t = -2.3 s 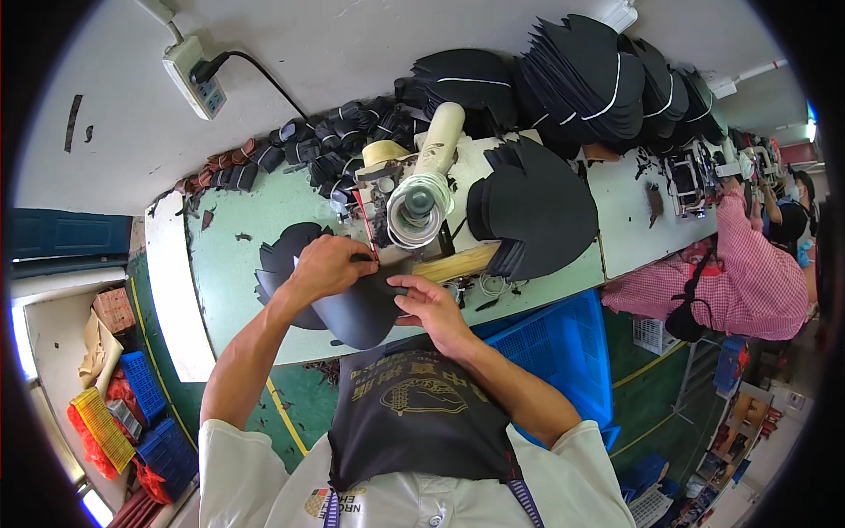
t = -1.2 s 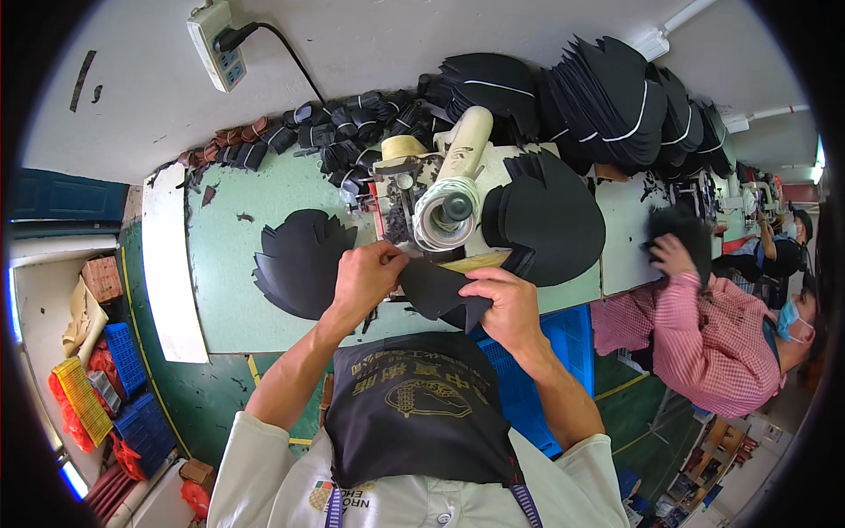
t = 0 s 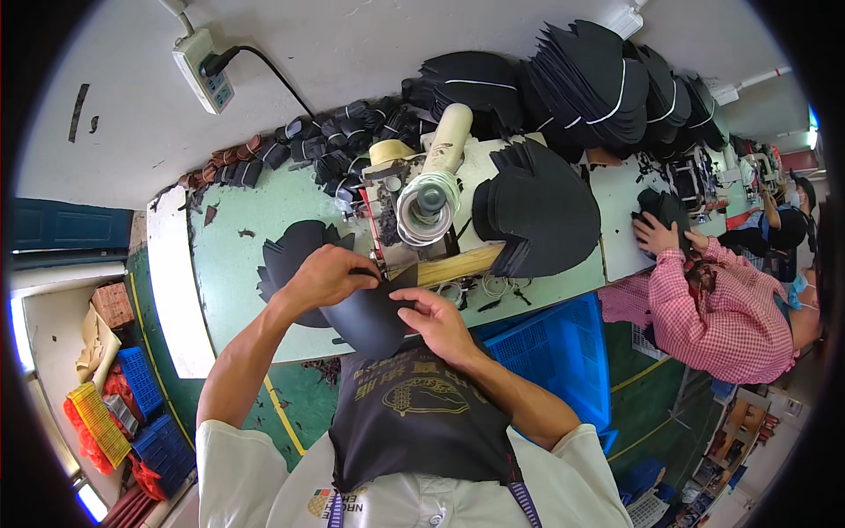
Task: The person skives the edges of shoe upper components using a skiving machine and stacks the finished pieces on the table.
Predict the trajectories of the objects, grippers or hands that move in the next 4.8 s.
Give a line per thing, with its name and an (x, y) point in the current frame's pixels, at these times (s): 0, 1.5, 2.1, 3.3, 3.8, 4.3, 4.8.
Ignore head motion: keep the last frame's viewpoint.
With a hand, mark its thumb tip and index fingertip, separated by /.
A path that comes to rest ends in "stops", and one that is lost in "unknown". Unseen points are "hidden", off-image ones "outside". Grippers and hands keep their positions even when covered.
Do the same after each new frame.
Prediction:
black leather shoe upper: (370, 314) (443, 289) (568, 209) (553, 211) stops
black leather shoe upper: (293, 263) (293, 263) (316, 277) (371, 298) (433, 300) (439, 288) (570, 266)
black leather shoe upper: hidden hidden hidden (292, 266) (292, 266) (292, 266) (314, 269)
left hand: (373, 287)/(377, 279) (405, 254)/(398, 254) (316, 259)/(311, 224) (394, 259)/(389, 255) (398, 300)/(398, 290) (399, 259)/(395, 260) (331, 248)/(328, 230)
right hand: (398, 316)/(388, 298) (479, 295)/(458, 286) (595, 278)/(591, 254) (402, 295)/(404, 271) (452, 299)/(447, 283) (474, 291)/(460, 283) (598, 287)/(594, 266)

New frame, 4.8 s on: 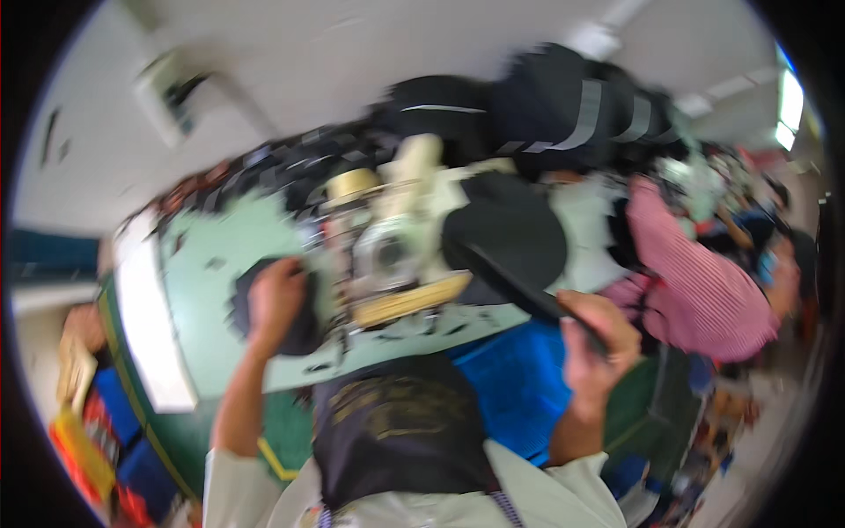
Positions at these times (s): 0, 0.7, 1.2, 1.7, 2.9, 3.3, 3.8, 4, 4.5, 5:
black leather shoe upper: (531, 297) (509, 239) (509, 239) (509, 239) (509, 239) hidden hidden hidden hidden hidden
black leather shoe upper: (283, 308) (327, 342) (332, 347) (391, 335) (487, 316) (508, 234) stops
black leather shoe upper: hidden hidden (261, 313) (261, 313) (261, 313) (291, 318) (337, 353) (327, 345) (392, 352) (397, 327)
left hand: (296, 282)/(292, 264) (318, 337)/(319, 329) (341, 311)/(339, 302) (380, 304)/(374, 298) (344, 289)/(342, 287) (290, 307)/(289, 285) (339, 317)/(338, 307) (342, 301)/(340, 295) (383, 320)/(378, 301) (359, 303)/(358, 301)
right hand: (558, 316)/(554, 297) (359, 362)/(348, 341) (364, 341)/(355, 321) (406, 320)/(411, 281) (520, 315)/(501, 297) (482, 336)/(461, 319) (364, 343)/(354, 326) (362, 334)/(354, 316) (404, 334)/(398, 309) (437, 330)/(421, 320)

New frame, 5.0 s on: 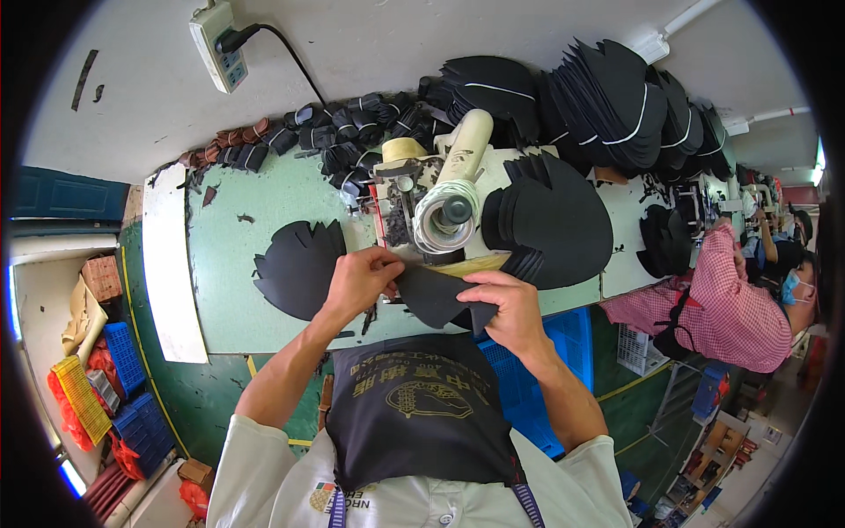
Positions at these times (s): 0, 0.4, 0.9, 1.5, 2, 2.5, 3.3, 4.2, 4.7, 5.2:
black leather shoe upper: (441, 297) (478, 286) (566, 225) (566, 225) (566, 225) (566, 225) (566, 225) hidden hidden hidden
black leather shoe upper: (300, 268) (300, 268) (317, 273) (381, 311) (441, 300) (442, 310) (584, 279) (561, 226) stops
black leather shoe upper: hidden hidden hidden (307, 266) (307, 266) (307, 266) (319, 268) (316, 282) (365, 304) (427, 314)
left hand: (399, 269)/(397, 268) (416, 259)/(410, 259) (296, 269)/(282, 244) (380, 277)/(380, 267) (419, 273)/(408, 266) (393, 293)/(397, 290) (327, 236)/(315, 218) (298, 279)/(296, 268) (375, 269)/(373, 259) (418, 279)/(416, 262)
right hand: (476, 307)/(463, 294) (517, 294)/(497, 274) (543, 309)/(532, 285) (400, 307)/(393, 289) (438, 290)/(446, 257) (473, 306)/(464, 291) (610, 314)/(613, 290) (389, 337)/(377, 328) (391, 306)/(384, 286) (436, 301)/(444, 261)

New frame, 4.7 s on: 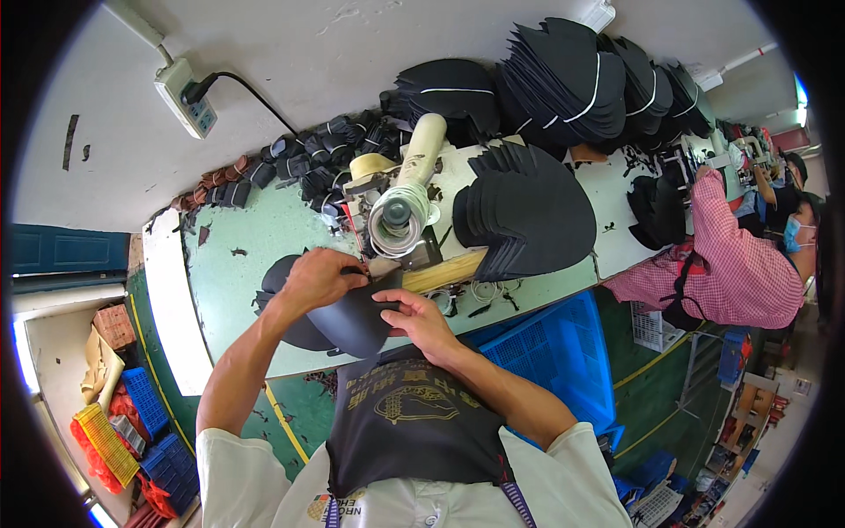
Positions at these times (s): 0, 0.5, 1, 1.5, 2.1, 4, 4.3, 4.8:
black leather shoe upper: (354, 317) (414, 318) (426, 300) (488, 290) (537, 208) (537, 208) hidden hidden
black leather shoe upper: (280, 290) (280, 290) (280, 290) (280, 290) (325, 308) (494, 292) (529, 210) (537, 209)
black leather shoe upper: hidden hidden hidden hidden hidden (294, 299) (312, 303) (360, 332)
left hand: (361, 283)/(359, 273) (402, 286)/(398, 270) (380, 280)/(383, 280) (381, 271)/(381, 271) (325, 316)/(325, 305) (369, 264)/(366, 262) (303, 294)/(290, 258) (356, 302)/(360, 293)
right hand: (381, 315)/(372, 298) (423, 305)/(425, 265) (463, 301)/(449, 293) (525, 282)/(506, 266) (404, 345)/(388, 330) (533, 283)/(516, 269) (565, 278)/(552, 248) (389, 332)/(380, 312)

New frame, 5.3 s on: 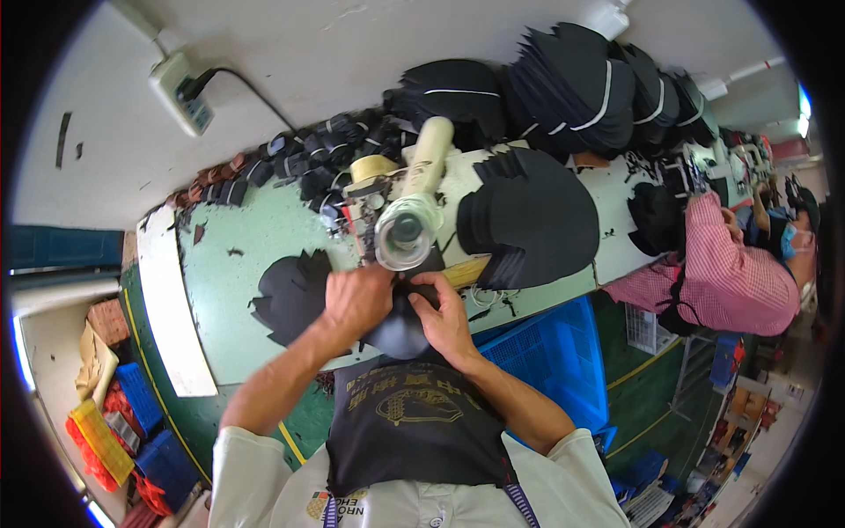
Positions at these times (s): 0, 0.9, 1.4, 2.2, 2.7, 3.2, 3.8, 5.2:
black leather shoe upper: (401, 318) (428, 301) (499, 305) (541, 216) (541, 216) (541, 216) (541, 216) hidden
black leather shoe upper: (293, 296) (293, 296) (293, 296) (374, 334) (382, 317) (415, 319) (427, 304) (542, 215)
black leather shoe upper: hidden hidden hidden (287, 296) (287, 296) (287, 296) (287, 296) (355, 325)
left hand: (393, 277)/(385, 276) (386, 280)/(385, 280) (365, 282)/(362, 281) (363, 304)/(364, 296) (383, 274)/(375, 274) (380, 317)/(382, 312) (388, 271)/(381, 271) (363, 291)/(362, 282)
right hand: (411, 301)/(412, 281) (464, 307)/(445, 299) (535, 300)/(514, 284) (391, 331)/(380, 313) (399, 303)/(397, 277) (433, 312)/(428, 295) (468, 303)/(447, 296) (386, 318)/(378, 301)

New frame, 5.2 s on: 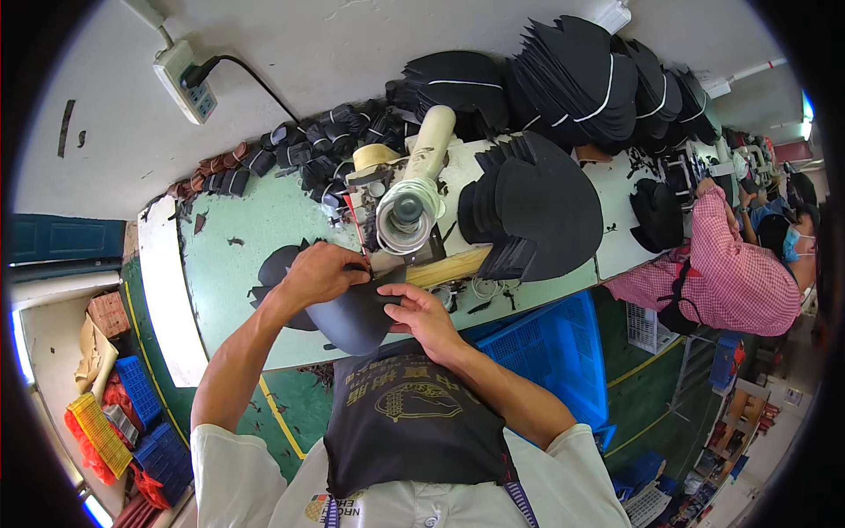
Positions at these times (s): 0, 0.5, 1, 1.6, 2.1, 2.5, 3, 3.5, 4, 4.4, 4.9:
black leather shoe upper: (355, 313) (421, 308) (432, 304) (446, 286) (454, 278) (594, 241) (551, 212) stops
black leather shoe upper: (280, 277) (280, 277) (280, 277) (280, 277) (280, 277) (300, 283) (309, 282) (322, 323) (350, 317) (372, 301) (415, 322)
left hand: (363, 279)/(363, 270) (404, 284)/(400, 275) (382, 288)/(385, 285) (401, 255)/(397, 255) (404, 258)/(395, 258) (306, 268)/(293, 247) (293, 274)/(285, 253) (341, 305)/(351, 296) (355, 291)/(356, 283) (375, 262)/(368, 260) (385, 290)/(383, 278)
right hand: (387, 308)/(378, 290) (423, 299)/(428, 265) (468, 306)/(451, 292) (475, 283)/(460, 274) (486, 286)/(467, 273) (602, 284)/(599, 254) (405, 337)/(390, 333) (374, 340)/(364, 315) (380, 326)/(372, 310) (390, 300)/(389, 280) (406, 312)/(401, 288)

